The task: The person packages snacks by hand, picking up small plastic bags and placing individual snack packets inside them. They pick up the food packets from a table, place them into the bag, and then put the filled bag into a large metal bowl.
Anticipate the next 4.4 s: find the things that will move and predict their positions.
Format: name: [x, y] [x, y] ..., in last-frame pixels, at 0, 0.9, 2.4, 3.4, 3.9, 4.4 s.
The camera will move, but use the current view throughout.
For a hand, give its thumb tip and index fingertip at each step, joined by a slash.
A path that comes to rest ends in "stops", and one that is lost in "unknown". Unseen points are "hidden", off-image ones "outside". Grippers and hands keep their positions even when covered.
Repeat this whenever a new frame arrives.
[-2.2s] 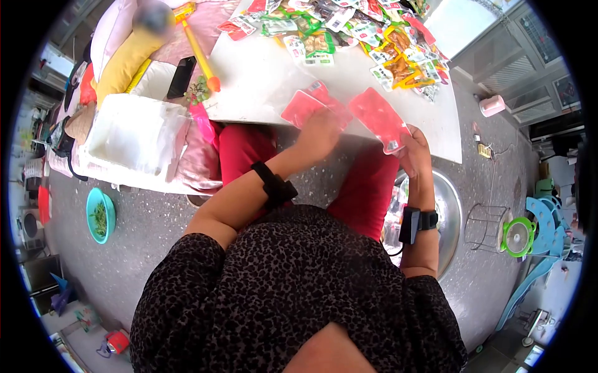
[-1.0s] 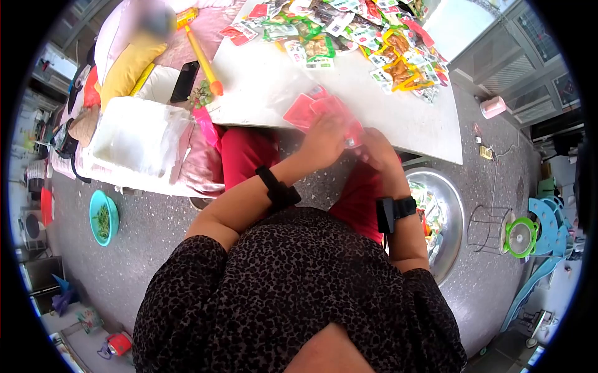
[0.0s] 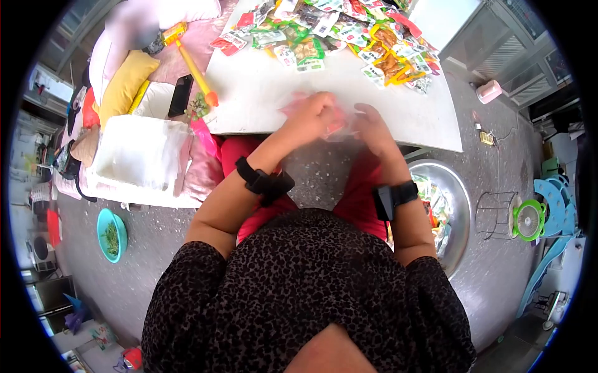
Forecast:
clear plastic bag with red packets: [322, 117] [375, 171] hidden hidden hidden hidden
clear plastic bag: hidden hidden hidden [164, 157] [163, 155] [292, 153]
left hand: [331, 109]/[332, 109] [379, 160]/[380, 159] [209, 122]/[208, 117] [151, 144]/[150, 148] [158, 133]/[157, 139] [314, 126]/[304, 132]
right hand: [354, 119]/[355, 109] [389, 126]/[386, 120] [409, 177]/[410, 172] [367, 162]/[368, 154] [366, 161]/[366, 154] [322, 143]/[324, 131]

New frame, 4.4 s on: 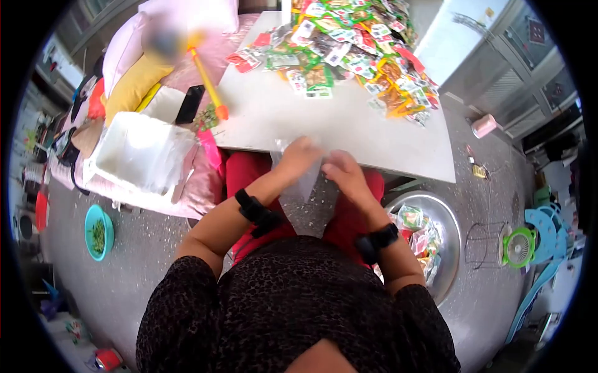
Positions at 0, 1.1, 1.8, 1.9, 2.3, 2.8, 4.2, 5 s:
clear plastic bag: [297, 173] [319, 135] [298, 116] [290, 116] [292, 119] [298, 123] [296, 123] [305, 126]
yellow snack packet: [391, 100] [391, 100] [391, 100] [391, 100] [391, 100] [391, 100] [359, 124] [351, 150]
left hand: [320, 149]/[310, 154] [316, 126]/[315, 121] [315, 130]/[315, 128] [320, 129]/[320, 127] [319, 137]/[319, 135] [318, 141]/[314, 139] [323, 143]/[317, 142] [328, 140]/[324, 141]
right hand: [326, 166]/[329, 155] [326, 127]/[327, 122] [329, 119]/[330, 115] [325, 119]/[329, 113] [328, 123]/[328, 117] [352, 117]/[351, 112] [373, 125]/[377, 121] [361, 144]/[361, 141]

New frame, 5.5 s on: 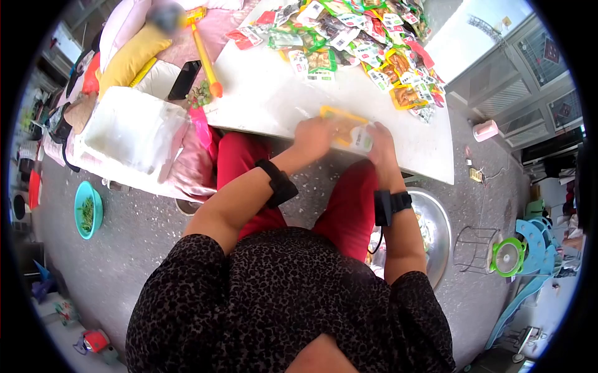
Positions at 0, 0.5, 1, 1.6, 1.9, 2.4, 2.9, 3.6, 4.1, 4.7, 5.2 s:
clear plastic bag: [301, 110] [300, 109] [305, 103] [298, 96] [301, 96] [299, 99] [299, 103] [294, 104] [292, 104] [289, 100] [289, 98]
yellow snack packet: [346, 130] [335, 116] [315, 101] [310, 92] [312, 91] [309, 96] [308, 99] [290, 93] [287, 88] [294, 85] [293, 81]
yellow snack packet: [410, 96] [410, 96] [410, 96] [410, 96] [408, 95] [393, 107] [356, 124] [314, 114] [298, 106] [291, 106] [292, 103]
left hand: [330, 131]/[332, 128] [332, 128]/[334, 125] [332, 130]/[333, 127] [322, 128]/[322, 125] [323, 128]/[323, 125] [320, 131]/[317, 127] [322, 124]/[320, 125] [327, 131]/[323, 132] [327, 131]/[328, 128] [317, 136]/[316, 133] [316, 137]/[315, 133]
right hand: [367, 126]/[371, 121] [350, 128]/[351, 119] [338, 120]/[336, 117] [429, 97]/[438, 97] [424, 96]/[424, 95] [414, 119]/[412, 111] [377, 132]/[373, 124] [336, 126]/[336, 131] [326, 123]/[321, 122] [355, 117]/[351, 114] [402, 88]/[405, 87]

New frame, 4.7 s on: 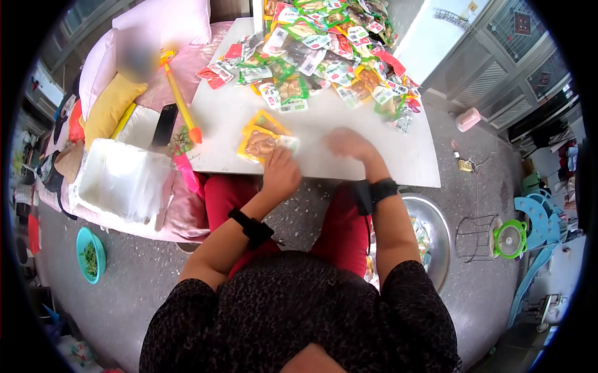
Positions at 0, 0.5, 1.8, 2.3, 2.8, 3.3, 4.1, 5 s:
clear plastic bag: [264, 140] [264, 137] [263, 150] [265, 149] [266, 149] [267, 149] [270, 148] [298, 125]
yellow snack packet: [267, 146] [268, 142] [263, 152] [267, 150] [265, 149] [263, 151] [254, 157] hidden
yellow snack packet: [357, 91] [359, 87] [321, 169] [338, 172] [337, 176] [310, 165] [277, 145] [297, 133]
left hand: [296, 170]/[295, 167] [296, 171]/[294, 167] [316, 173]/[321, 160] [300, 174]/[293, 166] [295, 170]/[293, 169] [301, 174]/[302, 170] [304, 189]/[305, 176] [276, 111]/[281, 108]
right hand: [331, 144]/[327, 141] [376, 101]/[379, 100] [340, 190]/[335, 181] [360, 177]/[355, 175] [359, 172]/[355, 172] [330, 162]/[326, 163] [313, 158]/[312, 155] [343, 111]/[345, 110]

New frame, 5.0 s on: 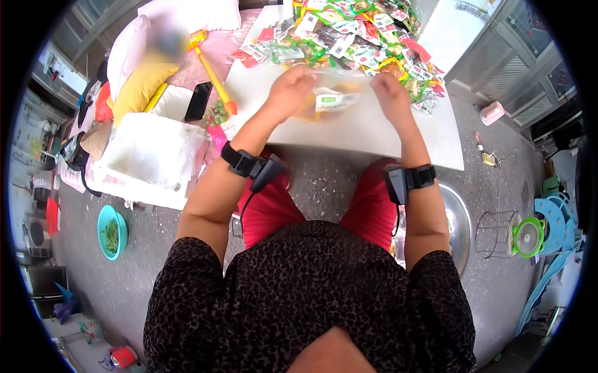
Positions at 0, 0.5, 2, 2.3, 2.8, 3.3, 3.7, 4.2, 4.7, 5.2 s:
clear plastic bag: [332, 95] [365, 128] [411, 236] [401, 230] hidden hidden hidden hidden hidden hidden
yellow snack packet: [332, 101] [368, 137] hidden hidden hidden hidden hidden hidden hidden hidden
clear plastic bag: hidden hidden hidden hidden hidden hidden [173, 161] [235, 131] [290, 132] [274, 107]
left hand: [314, 79]/[317, 78] [338, 104]/[346, 102] [300, 173]/[301, 174] [298, 173]/[299, 173] [236, 144]/[237, 142] [170, 159]/[165, 157] [155, 153]/[155, 156] [261, 147]/[253, 150] [301, 133]/[297, 133] [295, 128]/[294, 127]
right hand: [373, 83]/[374, 82] [413, 125]/[412, 120] [431, 239]/[431, 240] [419, 239]/[419, 238] [383, 167]/[385, 161] [385, 177]/[387, 170] [393, 166]/[392, 162] [327, 153]/[325, 150] [314, 121]/[309, 121] [320, 111]/[321, 108]

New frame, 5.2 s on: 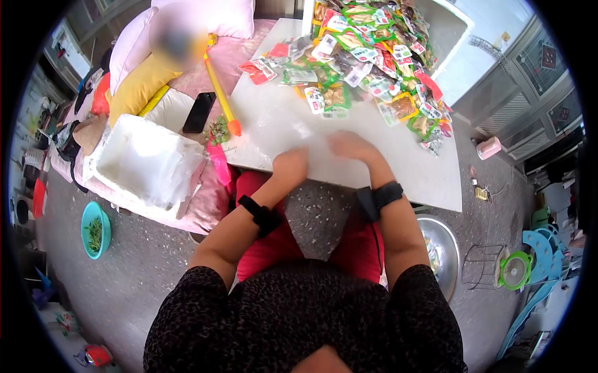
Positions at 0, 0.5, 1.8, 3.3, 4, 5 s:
clear plastic bag: [282, 135] [285, 132] [304, 151] [321, 142] [311, 135] [312, 136]
green snack packet: [335, 97] [334, 95] [352, 155] [324, 139] stops
bunch of assorted snack packets: hidden hidden [373, 86] [373, 86] [373, 86] [364, 115]
left hand: [302, 160]/[301, 159] [307, 162]/[304, 160] [336, 167]/[335, 162] [340, 170]/[342, 164] [334, 171]/[334, 166] [334, 171]/[334, 167]
right hand: [330, 146]/[331, 141] [316, 102]/[324, 90] [360, 164]/[356, 156] [351, 158]/[346, 156] [378, 102]/[383, 93] [379, 148]/[378, 146]

